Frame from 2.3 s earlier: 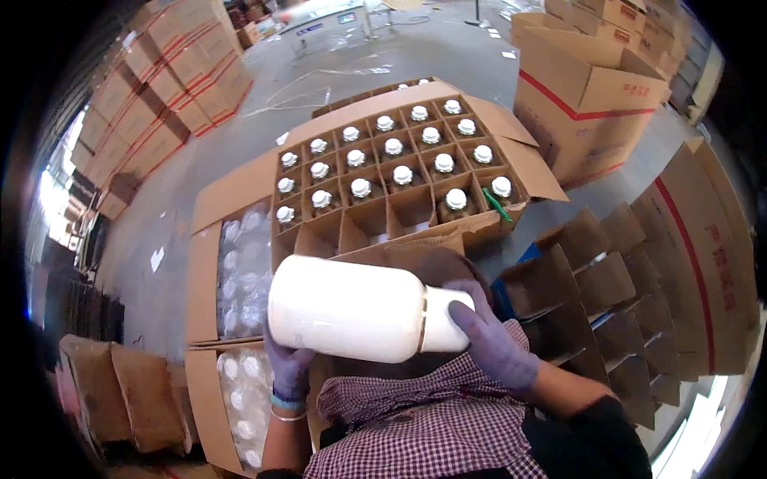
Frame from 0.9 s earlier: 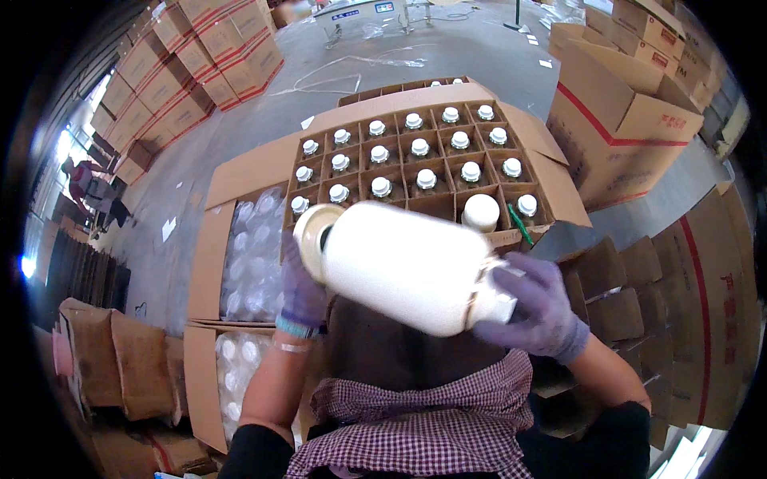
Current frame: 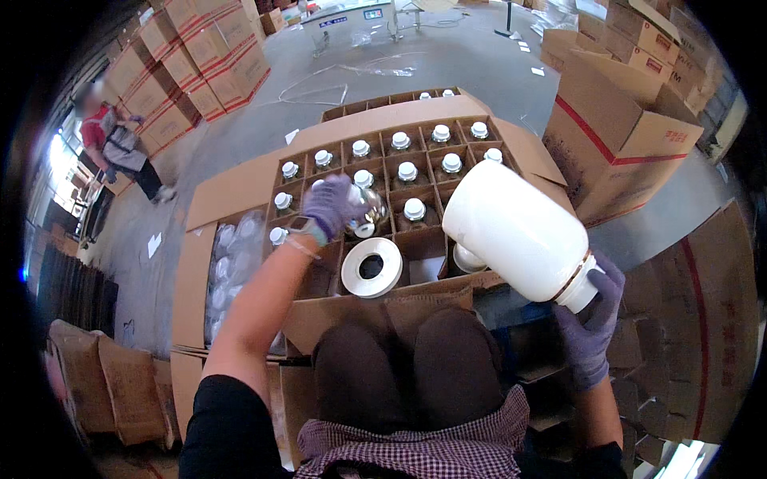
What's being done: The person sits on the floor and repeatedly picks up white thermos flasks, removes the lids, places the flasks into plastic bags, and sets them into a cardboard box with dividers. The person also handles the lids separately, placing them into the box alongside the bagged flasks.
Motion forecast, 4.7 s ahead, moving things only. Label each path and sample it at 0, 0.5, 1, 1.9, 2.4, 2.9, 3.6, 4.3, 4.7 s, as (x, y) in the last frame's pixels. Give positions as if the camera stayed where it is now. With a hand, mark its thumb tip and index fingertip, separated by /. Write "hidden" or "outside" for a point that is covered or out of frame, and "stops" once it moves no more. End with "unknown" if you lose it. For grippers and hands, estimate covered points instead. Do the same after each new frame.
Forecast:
white thermos flask body: (520, 234) (417, 403) (358, 435) outside outside (280, 373) (383, 439) stops
white thermos base with black center: (372, 267) (372, 267) (372, 267) (372, 267) (372, 267) (373, 269) (378, 273) (333, 311) (344, 318)
silver glass liner with white stopper: (364, 210) (300, 463) (316, 473) outside outside (320, 365) (389, 419) stops
left hand: (368, 211)/(341, 193) (347, 454)/(283, 357) (314, 433)/(305, 404) (269, 416)/(292, 390) (251, 412)/(271, 388) (246, 398)/(266, 380) (381, 420)/(369, 378) (376, 369)/(314, 305) (368, 376)/(316, 303)
right hand: (558, 305)/(590, 274) (555, 360)/(536, 282) (435, 356)/(420, 351) outside outside (378, 277)/(377, 272) (404, 295)/(389, 245) (331, 329)/(321, 270) (330, 318)/(326, 278)

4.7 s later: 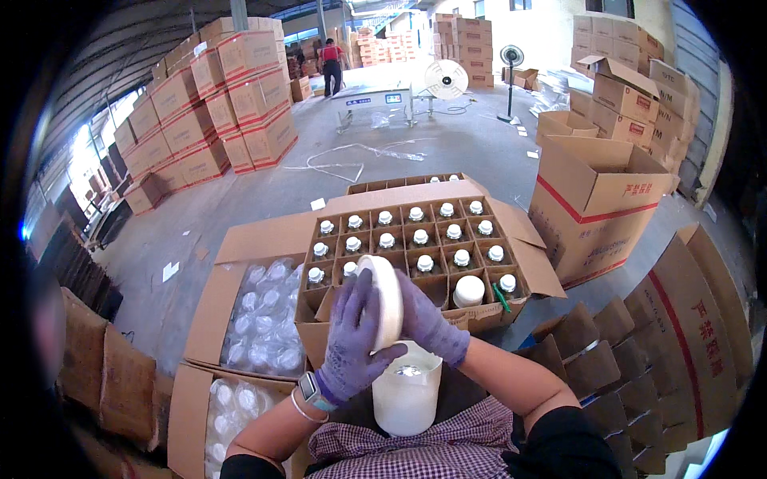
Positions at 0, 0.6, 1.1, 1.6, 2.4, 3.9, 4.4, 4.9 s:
white thermos flask body: (406, 393) (406, 393) (406, 393) (406, 393) (394, 384) (392, 396) (400, 393) (392, 396)
white thermos base with black center: (381, 303) (361, 323) (386, 296) (393, 351) (394, 344) (386, 364) stops
left hand: (394, 342)/(369, 288) (402, 350)/(373, 291) (405, 338)/(387, 291) (375, 363)/(387, 346) (382, 358)/(392, 348) (353, 350)/(380, 357) (424, 413)/(406, 369) (339, 356)/(371, 363)
right hand: (371, 305)/(371, 280) (369, 324)/(371, 275) (380, 303)/(370, 273) (411, 355)/(396, 344) (419, 353)/(408, 347) (406, 364)/(395, 360) (395, 348)/(376, 347) (415, 351)/(401, 357)

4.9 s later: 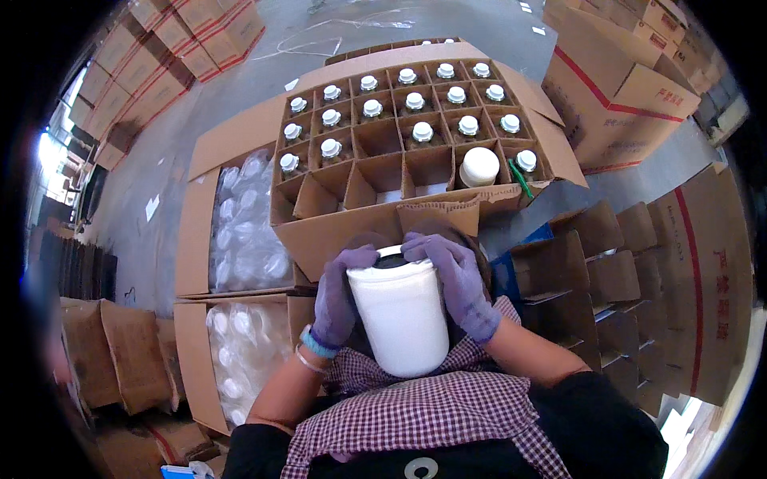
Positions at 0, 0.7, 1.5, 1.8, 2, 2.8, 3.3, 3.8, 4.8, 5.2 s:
white thermos flask body: (399, 314) (390, 326) (450, 307) (414, 342) (416, 321) (409, 324) (425, 348) (447, 340) (414, 313) (336, 283)
white thermos base with black center: (389, 261) (381, 311) (477, 275) (423, 299) (429, 275) (415, 284) (448, 335) (481, 318) (422, 278) (294, 246)
green-handled pronged tool: (519, 177) (519, 177) (519, 177) (519, 177) (519, 177) (533, 193) (523, 393) (519, 318) (498, 169) (509, 179)
left hand: (327, 264)/(369, 264) (414, 253)/(420, 233) (445, 354)/(424, 290) (389, 342)/(377, 304) (391, 351)/(373, 303) (367, 345)/(377, 298) (379, 353)/(411, 313) (417, 378)/(411, 320) (393, 378)/(365, 315) (287, 324)/(303, 301)
right hand: (426, 249)/(407, 256) (429, 373)/(387, 360) (424, 298)/(407, 260) (419, 351)/(381, 306) (421, 274)/(406, 238) (518, 167)/(521, 161) (503, 400)/(503, 395) (482, 323)/(500, 319) (482, 189)/(491, 184) (484, 166)/(505, 153)

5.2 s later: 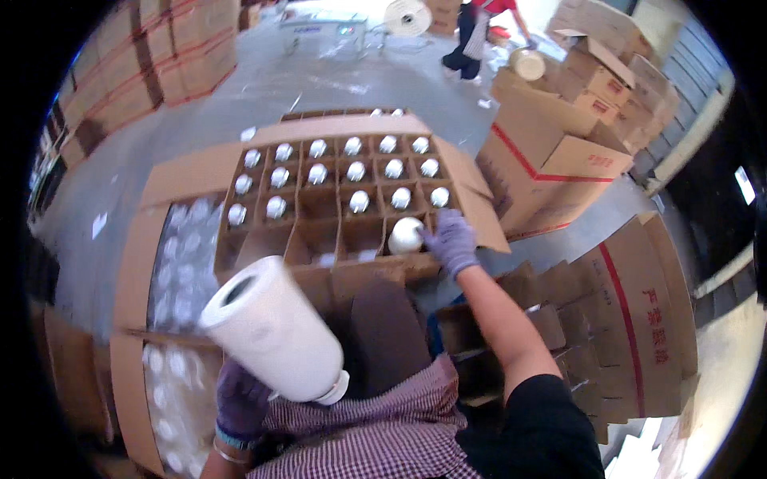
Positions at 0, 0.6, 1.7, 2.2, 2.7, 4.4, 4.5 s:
white thermos flask body: (276, 332) (231, 260) (372, 357) (343, 366) (342, 354) (382, 308) (382, 305)
white thermos cup lid: (406, 235) (324, 263) hidden hidden hidden (411, 352) (416, 342)
white thermos base with black center: (240, 292) (168, 260) (387, 321) (357, 327) (339, 325) (307, 223) (307, 214)
clear plastic bag: (217, 420) (217, 420) (217, 420) (198, 400) (290, 264) (364, 300) (365, 299)
left hand: (231, 364)/(246, 344) (214, 309)/(250, 290) (365, 426)/(340, 369) (208, 380)/(207, 381) (270, 303)/(278, 281) (413, 421)/(398, 421) (408, 419)/(393, 419)
right hand: (415, 234)/(436, 222) (349, 303)/(326, 257) (339, 316)/(335, 293) (298, 321)/(291, 299) (367, 249)/(360, 238) (401, 352)/(457, 323) (413, 359)/(468, 323)

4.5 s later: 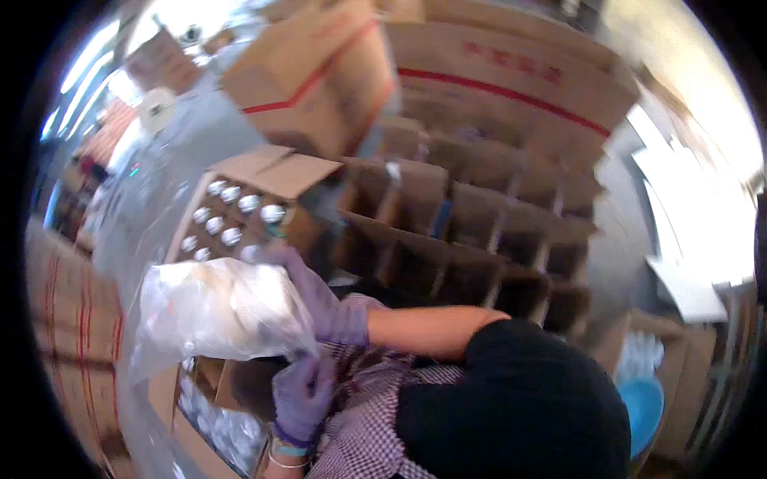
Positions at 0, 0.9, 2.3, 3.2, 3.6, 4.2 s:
white thermos flask body: (222, 309) (590, 153) hidden hidden hidden hidden
white thermos cup lid: (288, 307) (630, 179) hidden hidden hidden hidden
white thermos base with black center: (153, 305) (556, 138) hidden hidden hidden hidden
clear plastic bag: (218, 314) (586, 157) hidden hidden hidden hidden
white thermos flask body: outside outside outside (268, 443) (313, 336) (222, 396)
white thermos cup lid: outside outside outside (251, 451) (325, 281) (255, 246)
white thermos base with black center: hidden hidden hidden hidden (282, 389) (192, 432)
left hand: (345, 363)/(337, 371) (209, 353)/(207, 345) outside outside (296, 438)/(256, 412) (186, 442)/(191, 423)
right hand: (285, 320)/(286, 265) (624, 160)/(639, 159) (437, 108)/(443, 100) outside/(201, 465) (300, 291)/(302, 285) (252, 259)/(242, 230)

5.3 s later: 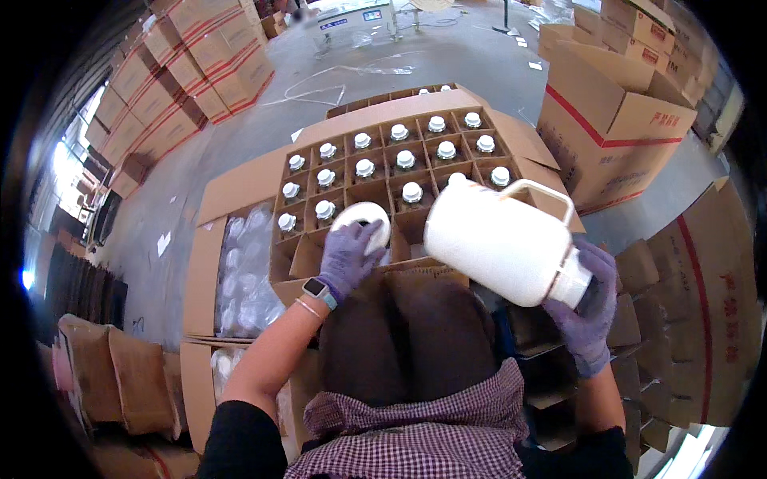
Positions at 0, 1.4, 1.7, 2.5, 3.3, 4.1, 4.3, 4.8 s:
white thermos flask body: (501, 244) (395, 373) (392, 364) (311, 412) (299, 309) (300, 372) (388, 372) (370, 355)
white thermos cup lid: hidden (463, 230) (463, 230) (463, 230) (458, 215) (380, 423) (383, 426) (381, 414)
white thermos base with black center: (361, 230) (370, 240) (370, 240) (370, 240) (370, 240) (370, 240) (367, 237) (311, 255)
silver glass liner with white stopper: (412, 194) (346, 398) (347, 399) (350, 407) (352, 276) (379, 332) (390, 353) (369, 337)
left hand: (378, 253)/(372, 226) (318, 433)/(298, 381) (347, 413)/(322, 365) (318, 396)/(299, 346) (251, 349)/(271, 323) (266, 416)/(238, 380) (397, 387)/(386, 357) (277, 274)/(312, 244)
right hand: (544, 303)/(578, 258) (446, 322)/(435, 302) (438, 334)/(431, 309) outside/(327, 417) (456, 230)/(458, 195) (387, 311)/(388, 287) (392, 246)/(375, 230) (324, 228)/(324, 192)

